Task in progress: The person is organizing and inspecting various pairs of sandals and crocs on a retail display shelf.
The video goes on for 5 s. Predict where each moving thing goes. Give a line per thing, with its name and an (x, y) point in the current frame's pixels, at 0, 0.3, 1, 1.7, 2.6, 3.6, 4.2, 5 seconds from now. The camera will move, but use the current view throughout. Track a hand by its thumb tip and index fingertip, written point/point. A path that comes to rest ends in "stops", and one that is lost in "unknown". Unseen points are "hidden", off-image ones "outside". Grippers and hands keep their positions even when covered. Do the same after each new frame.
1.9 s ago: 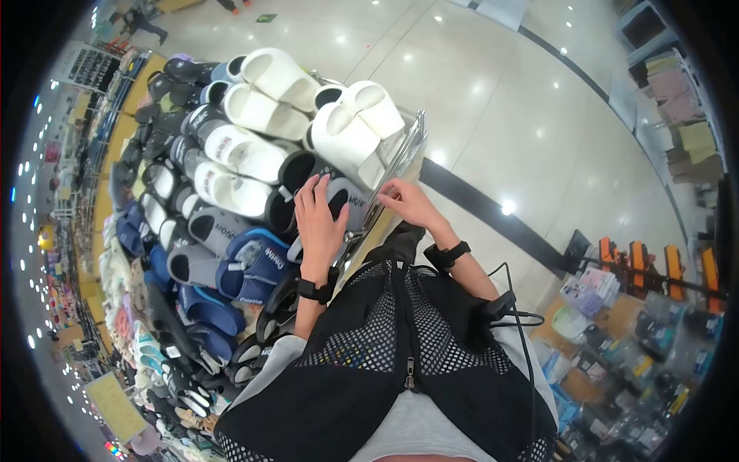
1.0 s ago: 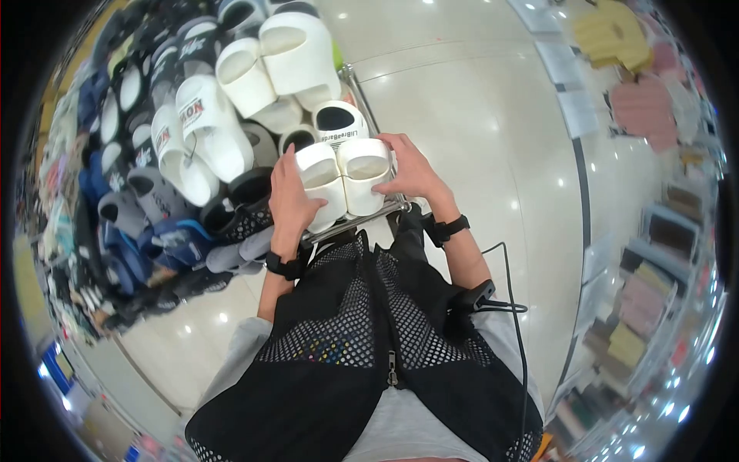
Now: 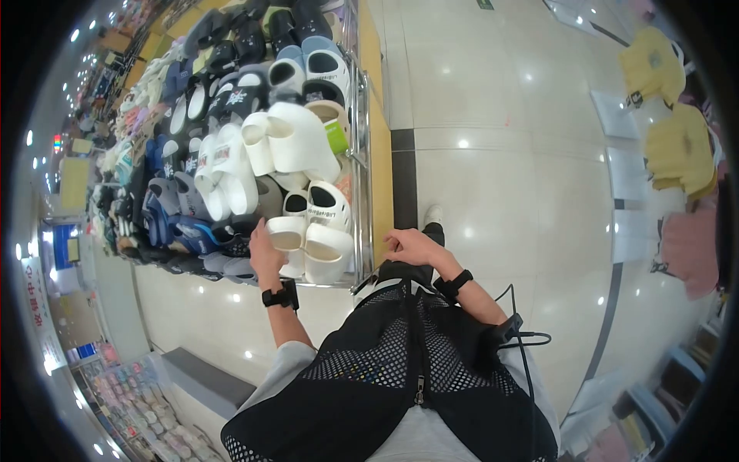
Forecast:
left hand: (286, 253)/(265, 213) (281, 257)/(262, 220) (260, 117)/(252, 105) (348, 0)/outside outside outside outside outside
right hand: (386, 251)/(387, 233) (414, 196)/(415, 183) (403, 99)/(401, 96) (412, 19)/(410, 21) outside outside outside outside

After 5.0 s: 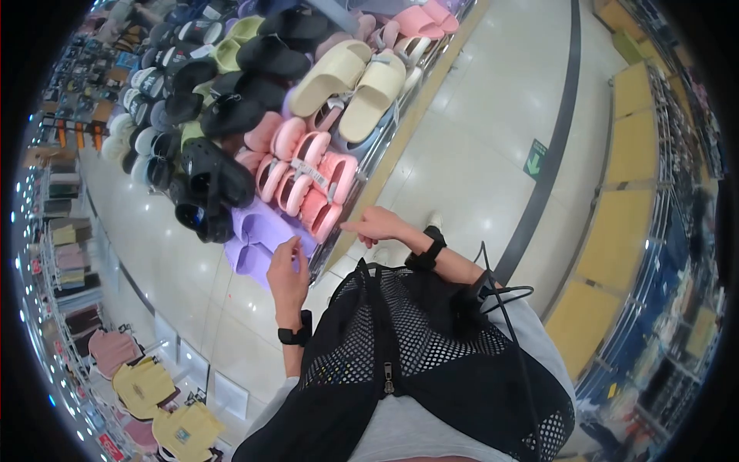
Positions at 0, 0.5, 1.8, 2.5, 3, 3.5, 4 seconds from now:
left hand: (299, 249)/(297, 235) (401, 133)/(389, 114) (394, 88)/(374, 67) outside outside outside outside
right hand: (344, 219)/(365, 238) (452, 158)/(456, 172) (481, 56)/(481, 64) (527, 23)/(524, 28) (531, 10)/(529, 15) outside outside

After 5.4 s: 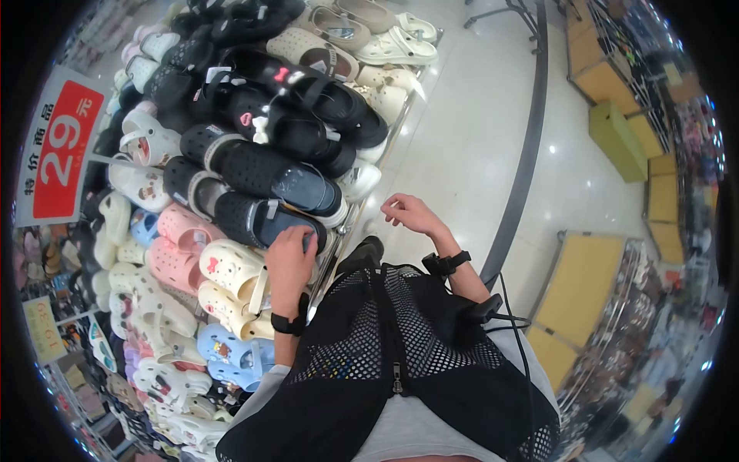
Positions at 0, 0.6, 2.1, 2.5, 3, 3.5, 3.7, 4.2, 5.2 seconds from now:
left hand: (313, 233)/(308, 228) (358, 122)/(326, 82) (399, 19)/(381, 4) (401, 21)/(381, 6) (397, 14)/(383, 3) outside outside outside (279, 2)/(271, 3)
right hand: (383, 205)/(386, 207) (356, 106)/(359, 127) (431, 20)/(428, 22) (421, 29)/(415, 31) (417, 7)/(408, 12) outside outside outside outside

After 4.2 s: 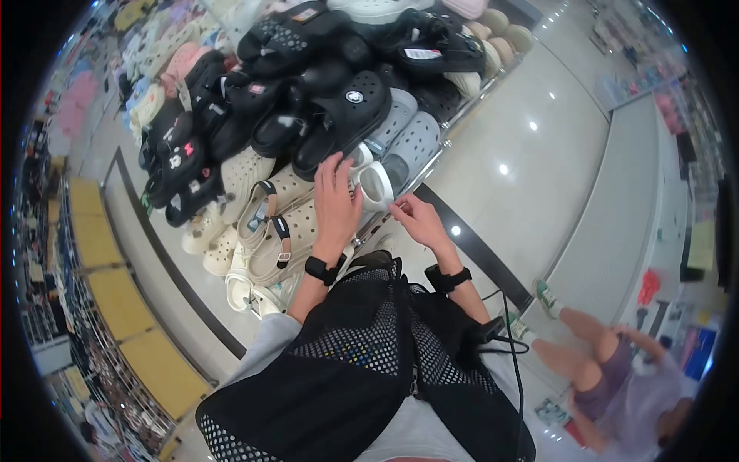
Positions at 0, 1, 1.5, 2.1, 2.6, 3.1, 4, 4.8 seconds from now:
black clog with charms and price tag: (436, 53) (436, 53) (436, 53) (448, 56) (456, 62) (453, 55) (450, 55) (442, 59)
left hand: (357, 183)/(349, 159) (344, 149)/(326, 136) (437, 79)/(428, 59) (470, 47)/(450, 35) (476, 59)/(461, 52) (477, 51)/(466, 40) (487, 45)/(464, 51) (481, 52)/(454, 58)
right hand: (391, 205)/(397, 206) (399, 186)/(414, 190) (484, 132)/(482, 139) (513, 96)/(510, 99) (490, 42)/(476, 40) (489, 45)/(467, 42) (490, 36)/(468, 44) (479, 42)/(463, 47)

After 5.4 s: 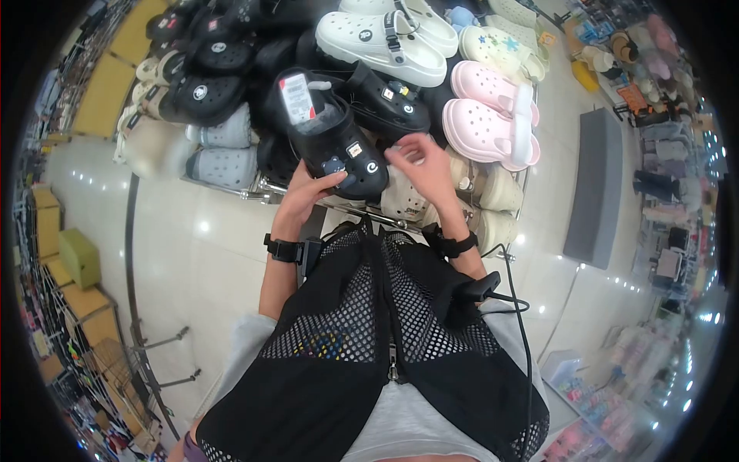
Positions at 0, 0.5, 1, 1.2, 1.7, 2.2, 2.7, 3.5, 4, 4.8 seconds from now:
black clog with charms and price tag: (330, 136) (323, 136) (318, 138) (314, 138) (310, 141) (311, 141) (321, 163) (329, 132) (338, 141) (338, 141)
black clog with charms: (381, 102) (371, 101) (369, 116) (368, 119) (366, 120) (366, 121) (359, 118) (368, 93) stops
left hand: (343, 169)/(329, 148) (334, 162)/(316, 142) (326, 175)/(292, 132) (325, 193)/(285, 131) (325, 193)/(284, 133) (325, 193)/(284, 133) (318, 180)/(303, 154) (315, 154)/(310, 146) (333, 216)/(319, 207) (499, 233)/(486, 220)
right hand: (384, 159)/(397, 140) (388, 140)/(420, 101) (380, 170)/(415, 117) (373, 181)/(407, 121) (374, 180)/(408, 123) (375, 181)/(407, 121) (376, 171)/(402, 115) (406, 168)/(407, 161) (471, 244)/(469, 237) (499, 290)/(498, 287)

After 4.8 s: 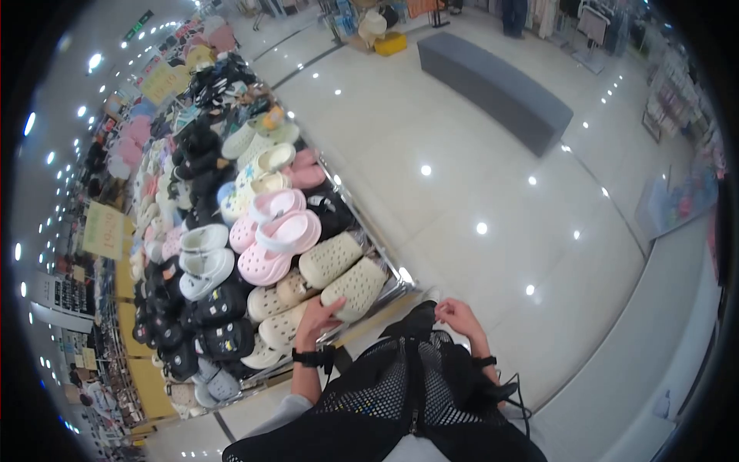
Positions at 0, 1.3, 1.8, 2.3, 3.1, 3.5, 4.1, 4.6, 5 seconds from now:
pale green clog (left foot): (263, 147) (263, 147) (263, 147) (263, 147) (263, 147) (263, 147) (260, 146) (259, 146) (251, 123)
left hand: (341, 295)/(339, 292) (341, 308)/(321, 303) (339, 306)/(318, 306) (295, 251)/(279, 258) (288, 122)/(274, 119) (292, 128)/(277, 124) (283, 131)/(276, 127) (282, 132)/(276, 129) (244, 126)/(235, 133)
right hand: (436, 309)/(436, 306) (464, 218)/(466, 221) (410, 182)/(410, 182) (390, 159)/(390, 161) (330, 113)/(329, 115) (277, 109)/(276, 109) (242, 124)/(237, 128) (234, 138)/(220, 148) (234, 128)/(221, 133)

